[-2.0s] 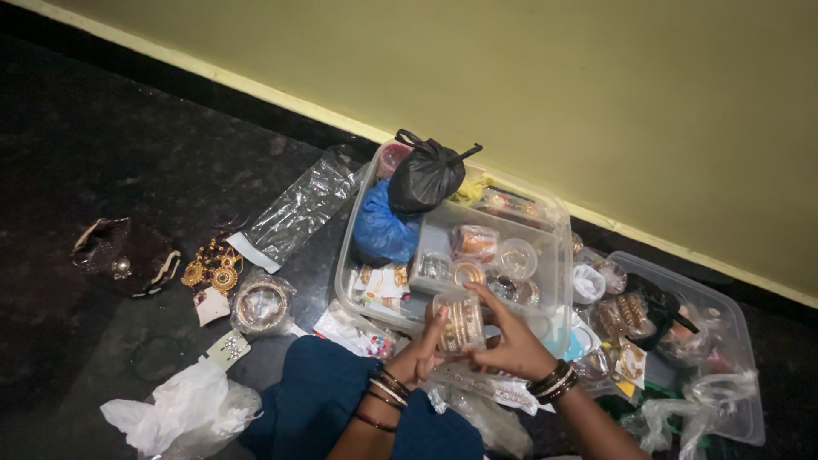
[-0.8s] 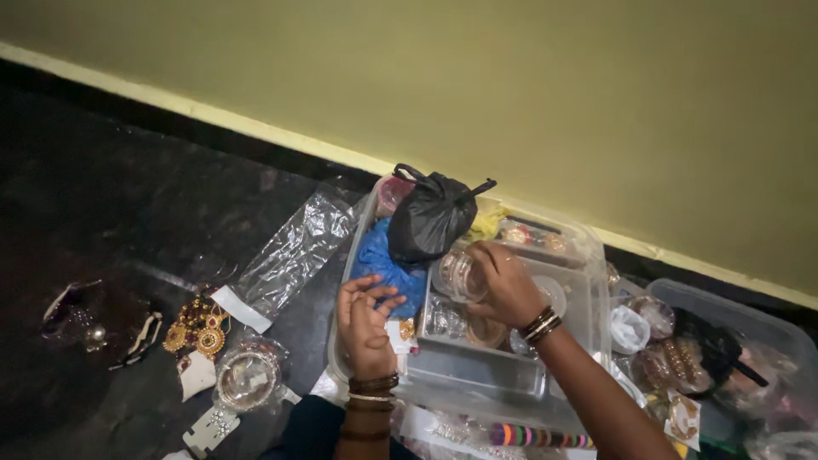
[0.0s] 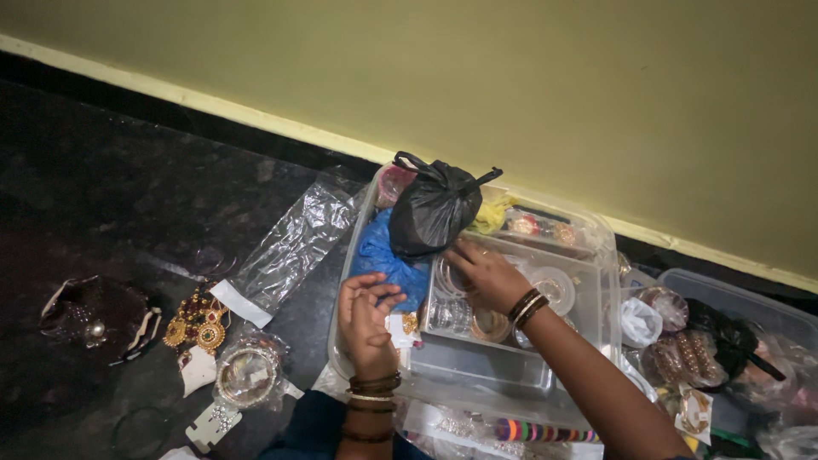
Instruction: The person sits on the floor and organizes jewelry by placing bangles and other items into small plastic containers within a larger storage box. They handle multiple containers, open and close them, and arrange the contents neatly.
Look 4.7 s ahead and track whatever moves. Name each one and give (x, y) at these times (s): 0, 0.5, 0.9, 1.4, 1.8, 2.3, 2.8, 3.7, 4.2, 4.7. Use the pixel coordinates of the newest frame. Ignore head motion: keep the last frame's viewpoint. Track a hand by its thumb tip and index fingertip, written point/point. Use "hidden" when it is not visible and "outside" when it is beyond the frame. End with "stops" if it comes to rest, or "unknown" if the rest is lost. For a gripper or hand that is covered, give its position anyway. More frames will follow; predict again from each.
left hand: (365, 293)/(373, 278) (358, 295)/(361, 278) (438, 316)/(460, 299) (487, 285)/(472, 289) (455, 265)/(450, 259) (443, 263)/(440, 269) (419, 296)/(425, 285) (469, 326)/(445, 313) (408, 307)/(399, 292) (400, 305)/(404, 307)
right hand: (471, 292)/(448, 252) (464, 294)/(441, 266) (471, 309)/(467, 292) (457, 331)/(461, 320) (460, 328)/(454, 309) (459, 329)/(453, 312) (469, 309)/(462, 291) (452, 304)/(436, 282) (479, 320)/(470, 308) (483, 361)/(472, 341)

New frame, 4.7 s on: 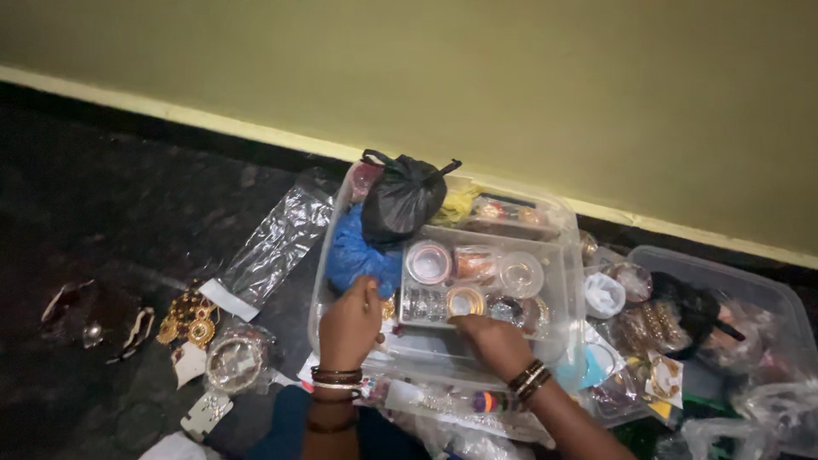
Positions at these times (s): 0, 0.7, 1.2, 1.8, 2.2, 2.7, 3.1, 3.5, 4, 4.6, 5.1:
small pink earring: (396, 330) (396, 330) (396, 330) (419, 338) (439, 345) (495, 328) (482, 325) (475, 341) (558, 333) (515, 347) (494, 336)
left hand: (373, 284)/(379, 287) (339, 276)/(347, 270) (337, 277)/(345, 263) (327, 274)/(336, 265) (354, 276)/(367, 265) (425, 300)/(440, 308) (444, 315)/(454, 320) (445, 321)/(455, 328) (349, 285)/(368, 282) (474, 333)/(479, 328) (490, 335)/(485, 336)
right hand: (462, 337)/(452, 319) (469, 323)/(459, 315) (436, 342)/(424, 330) (410, 350)/(413, 343) (463, 345)/(465, 328) (514, 327)/(495, 317) (490, 337)/(490, 321) (484, 343)/(486, 323) (530, 338)/(535, 326) (518, 357)/(525, 336) (497, 346)/(500, 329)

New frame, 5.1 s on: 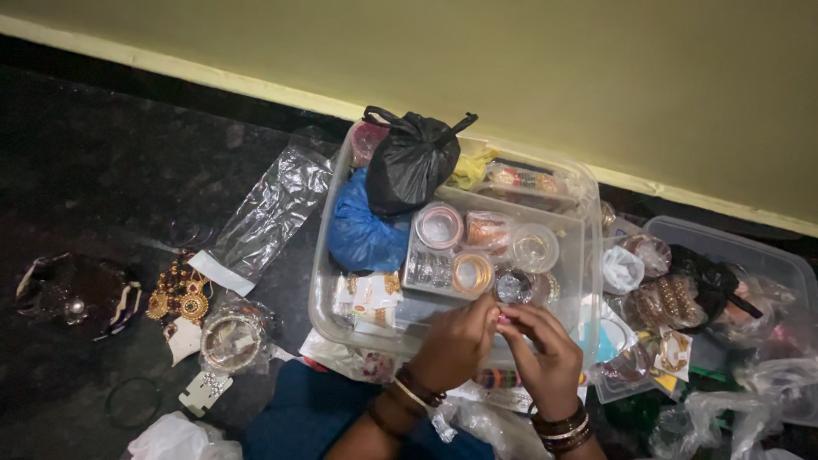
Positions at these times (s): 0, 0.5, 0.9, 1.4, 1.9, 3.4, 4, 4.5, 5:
small pink earring: (501, 316) (500, 313) (420, 282) hidden hidden (291, 287) stops
black plastic bag: (412, 164) (412, 164) (412, 164) (412, 164) (412, 164) (415, 155) (505, 257) stops
left hand: (496, 314)/(490, 314) (493, 311)/(492, 310) (407, 277)/(411, 273) (224, 289)/(212, 268) (212, 282)/(217, 263) (230, 268)/(229, 251) (465, 239)/(478, 220) (489, 277)/(489, 250) (488, 264)/(486, 256)
right hand: (502, 324)/(506, 307) (506, 321)/(505, 305) (423, 293)/(422, 272) (287, 294)/(283, 285) (292, 290)/(293, 282) (449, 147)/(441, 131) (533, 251)/(535, 234) (525, 285)/(526, 266) (541, 267)/(543, 262)

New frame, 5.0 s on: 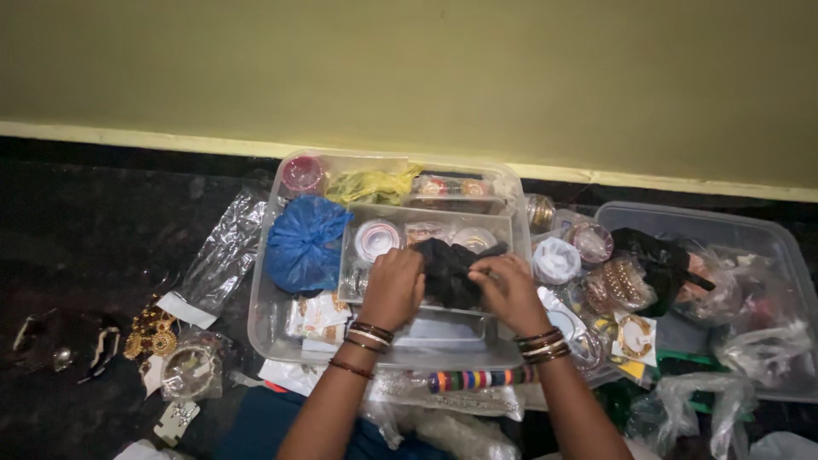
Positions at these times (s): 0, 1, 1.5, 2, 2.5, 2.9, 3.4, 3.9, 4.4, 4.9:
black plastic bag: (450, 272) (453, 278) (445, 289) (446, 280) (451, 290) (452, 286) (456, 289) (450, 287) (424, 268) (426, 282)
cream wrapping paper: hidden hidden (452, 296) (452, 296) hidden hidden hidden (464, 307) (479, 306) (541, 309)
left hand: (423, 278)/(417, 270) (400, 305)/(407, 289) (401, 348)/(385, 333) (416, 336)/(413, 336) (420, 341)/(432, 324) (420, 340)/(430, 319) (419, 343)/(428, 316) (421, 344)/(433, 320) (416, 340)/(426, 314) (416, 346)/(433, 316)
right hand: (474, 275)/(478, 271) (496, 265)/(498, 266) (536, 304)/(540, 308) (506, 309)/(507, 261) (468, 322)/(468, 310) (480, 296)/(477, 290) (481, 310)/(480, 297) (504, 330)/(484, 294) (504, 329)/(498, 291) (555, 325)/(533, 298)

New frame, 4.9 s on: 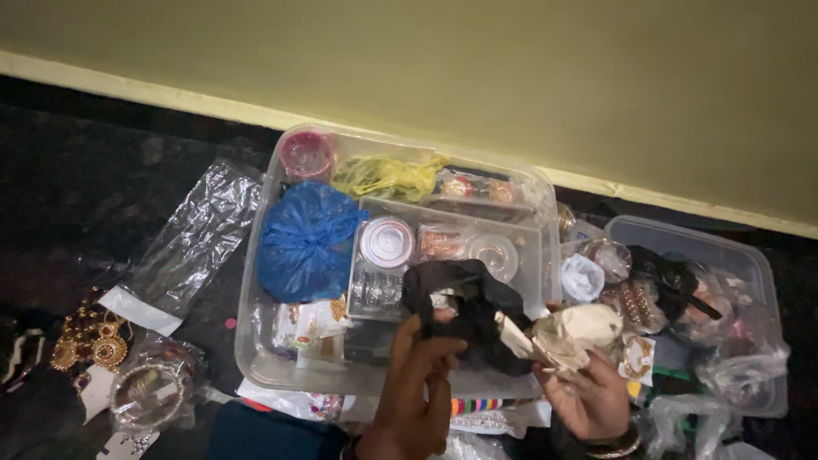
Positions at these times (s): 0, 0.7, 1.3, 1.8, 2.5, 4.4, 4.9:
black plastic bag: (463, 310) (470, 293) stops
cream wrapping paper: (569, 336) (488, 404) (506, 371) (485, 381) (489, 375) hidden hidden
set of thin gold bangles: hidden hidden (451, 380) (459, 366) hidden hidden hidden
left hand: (436, 376)/(461, 346) (472, 384)/(472, 342) (367, 368)/(451, 328) (421, 332)/(454, 328) (433, 332)/(444, 325) unknown
right hand: (580, 353)/(555, 319) (531, 393)/(519, 346) (542, 330)/(513, 310) (528, 355)/(508, 306) (541, 416)/(536, 355) unknown

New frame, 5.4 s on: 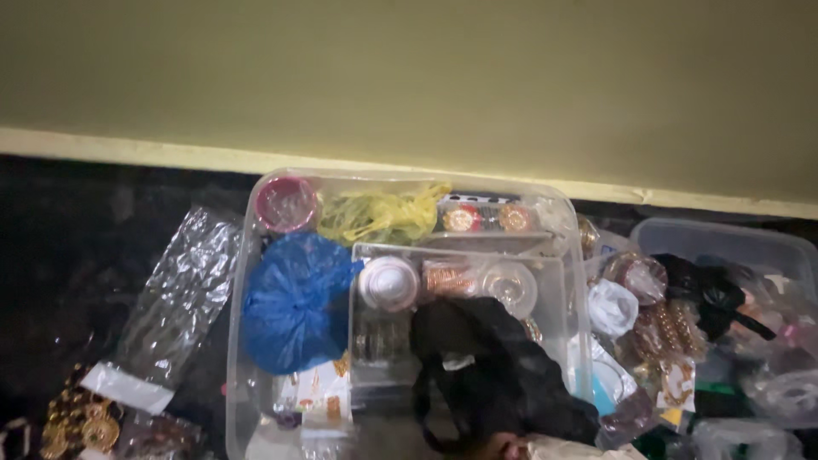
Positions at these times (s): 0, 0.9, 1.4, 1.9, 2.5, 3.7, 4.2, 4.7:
black plastic bag: (492, 377) (492, 377) (492, 377) (492, 377) (456, 360) outside outside outside
cream wrapping paper: (562, 450) (494, 407) (163, 402) (45, 434) stops
set of thin gold bangles: hidden outside (563, 431) outside outside (427, 450) (435, 395) (383, 395)
left hand: (534, 450)/(532, 438) outside/(490, 404) outside/(126, 450) outside/(320, 449) outside/(323, 452) (408, 435)/(429, 390) (419, 383)/(444, 354) (371, 393)/(390, 355)
right hand: (576, 445)/(560, 435) outside (602, 445)/(575, 429) outside (466, 387)/(505, 331) outside (491, 301)/(512, 266) (476, 310)/(516, 261)

